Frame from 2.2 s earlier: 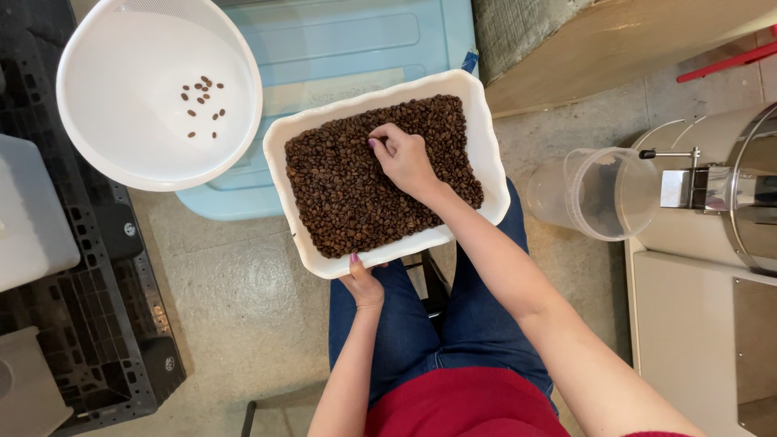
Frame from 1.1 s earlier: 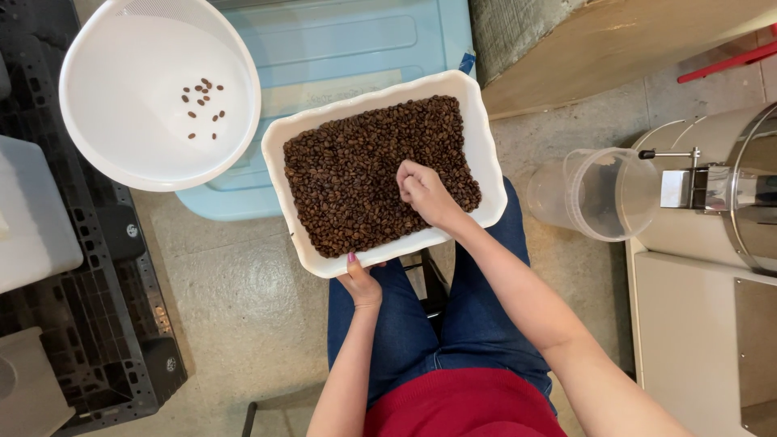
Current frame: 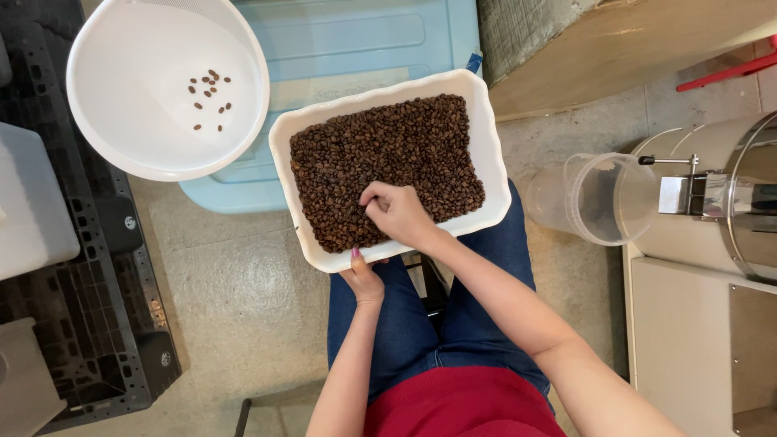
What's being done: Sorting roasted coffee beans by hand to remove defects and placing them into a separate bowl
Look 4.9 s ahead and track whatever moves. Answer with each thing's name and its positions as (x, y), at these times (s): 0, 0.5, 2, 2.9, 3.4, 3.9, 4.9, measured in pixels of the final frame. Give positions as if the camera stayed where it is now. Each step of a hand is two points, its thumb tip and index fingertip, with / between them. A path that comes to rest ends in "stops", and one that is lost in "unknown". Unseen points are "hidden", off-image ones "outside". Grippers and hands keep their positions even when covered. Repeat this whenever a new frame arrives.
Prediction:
gray metal cup of lighter beans: hidden hidden hidden hidden hidden outside (339, 31)
left hand: (360, 243)/(335, 237) (359, 247)/(343, 236) (361, 246)/(348, 228) (357, 235)/(345, 224) (359, 236)/(349, 225) (361, 241)/(349, 223) (359, 248)/(338, 225)
right hand: (375, 205)/(363, 208) (358, 206)/(353, 202) (352, 121)/(347, 118) outside unknown

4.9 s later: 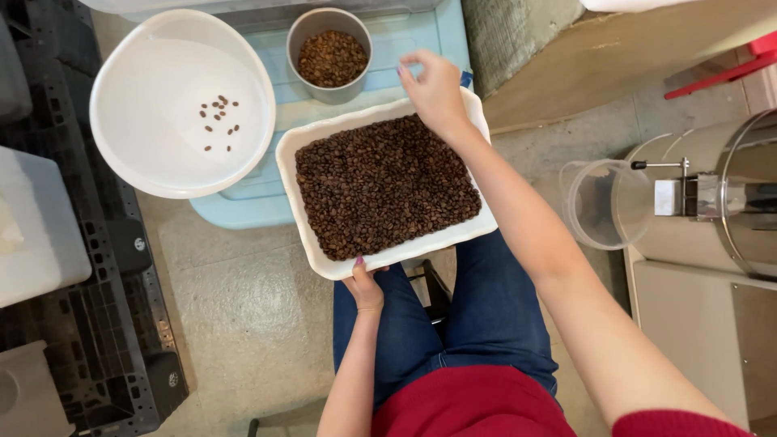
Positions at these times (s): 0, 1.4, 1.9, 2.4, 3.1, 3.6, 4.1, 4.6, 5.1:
white rectangular tray of coffee beans: (386, 183) (393, 192) (395, 191) (393, 190) (397, 190) (395, 191) (400, 192) stops
left hand: (361, 263)/(339, 243) (360, 259)/(348, 247) (361, 259)/(346, 246) (361, 259)/(347, 246) (361, 260)/(351, 247) stops
right hand: (401, 75)/(402, 70) (417, 172)/(407, 177) (393, 170)/(387, 167) (407, 183)/(400, 191) (364, 195)/(354, 192) (374, 185)/(372, 191) (358, 187)/(346, 187) (351, 180)/(345, 181) (394, 228)/(384, 234)

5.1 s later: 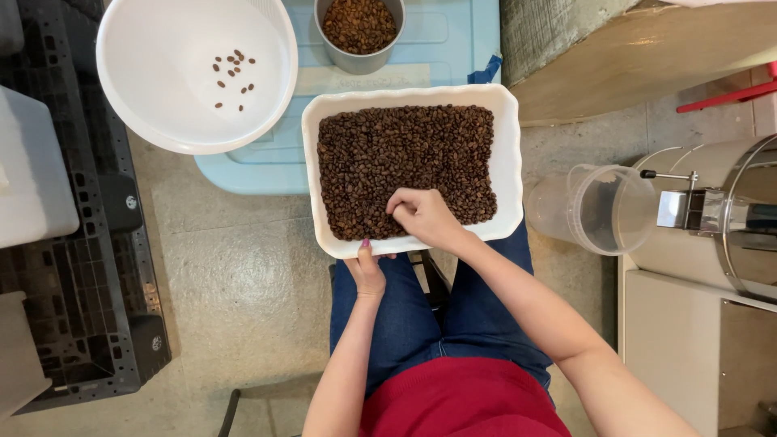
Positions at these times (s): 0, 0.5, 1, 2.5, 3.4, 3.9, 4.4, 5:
right hand: (402, 210)/(391, 215) (389, 218)/(381, 215) (402, 211)/(398, 221) (389, 231)/(381, 235) (403, 189)/(400, 201) (372, 183)/(365, 184) (390, 179)/(388, 181) (394, 168)/(355, 178)

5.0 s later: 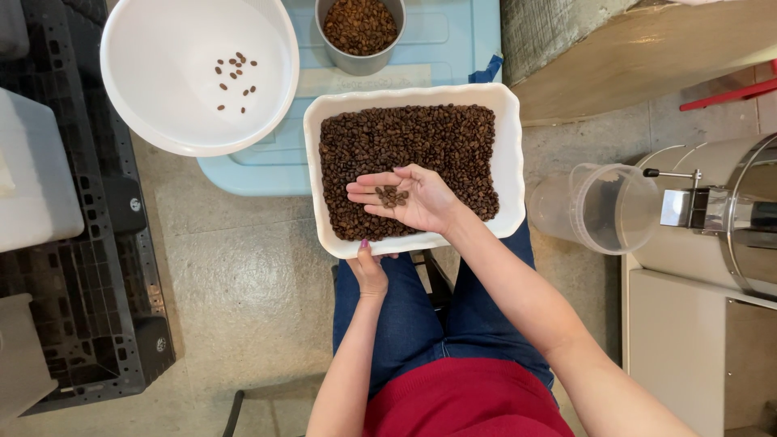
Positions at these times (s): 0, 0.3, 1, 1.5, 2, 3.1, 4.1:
small handful of defective coffee beans: (391, 195) (387, 193) (249, 84) (242, 58) hidden hidden hidden
right hand: (397, 168)/(358, 178) (393, 162)/(354, 169) (229, 53)/(235, 36) (371, 170)/(358, 159) (440, 147)/(436, 139) (419, 171)/(413, 173) (403, 171)/(394, 166)

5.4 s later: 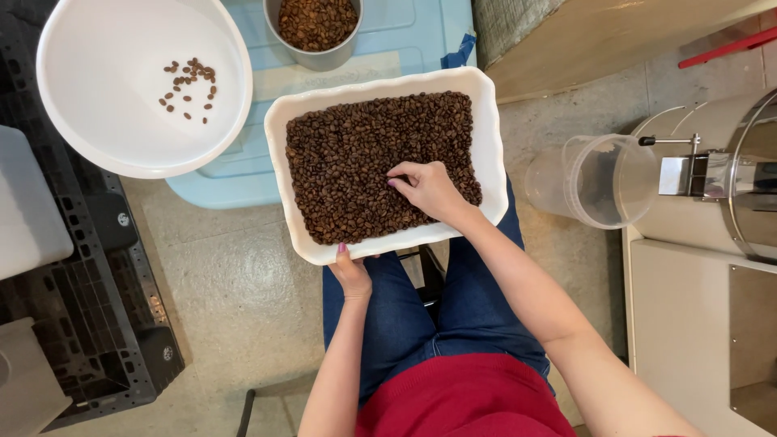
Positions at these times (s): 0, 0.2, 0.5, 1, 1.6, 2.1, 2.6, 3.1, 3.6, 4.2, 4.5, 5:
right hand: (397, 182)/(389, 178) (399, 176)/(392, 176) (406, 173)/(395, 179) (419, 181)/(416, 184) (424, 189)/(417, 195) (416, 214)/(408, 216) (444, 181)/(433, 191) (440, 149)/(436, 149) (440, 157)/(433, 167) (421, 157)/(416, 154) (432, 158)/(420, 165) (411, 160)/(405, 157)

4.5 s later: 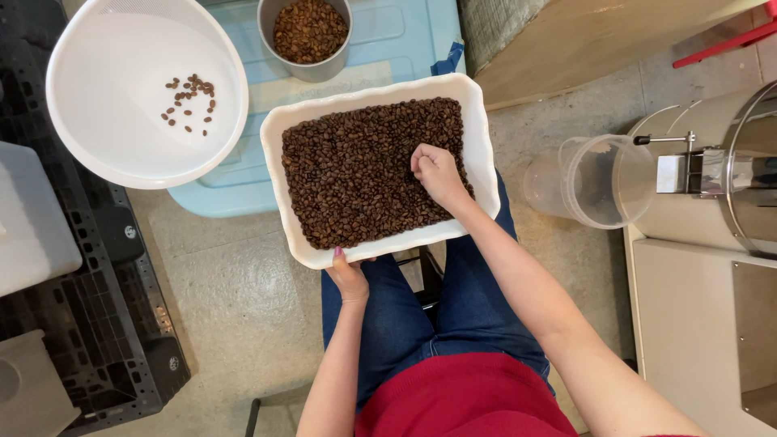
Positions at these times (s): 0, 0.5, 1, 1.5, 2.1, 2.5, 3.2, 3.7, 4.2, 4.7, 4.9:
right hand: (424, 162)/(412, 169) (404, 164)/(398, 162) (420, 155)/(407, 158) (425, 165)/(420, 163) (420, 168)/(412, 167) (412, 172)/(401, 166) (425, 158)/(417, 164) (384, 144)/(379, 142) (387, 146)/(388, 147) (389, 145)/(379, 148) (378, 147)/(370, 140)

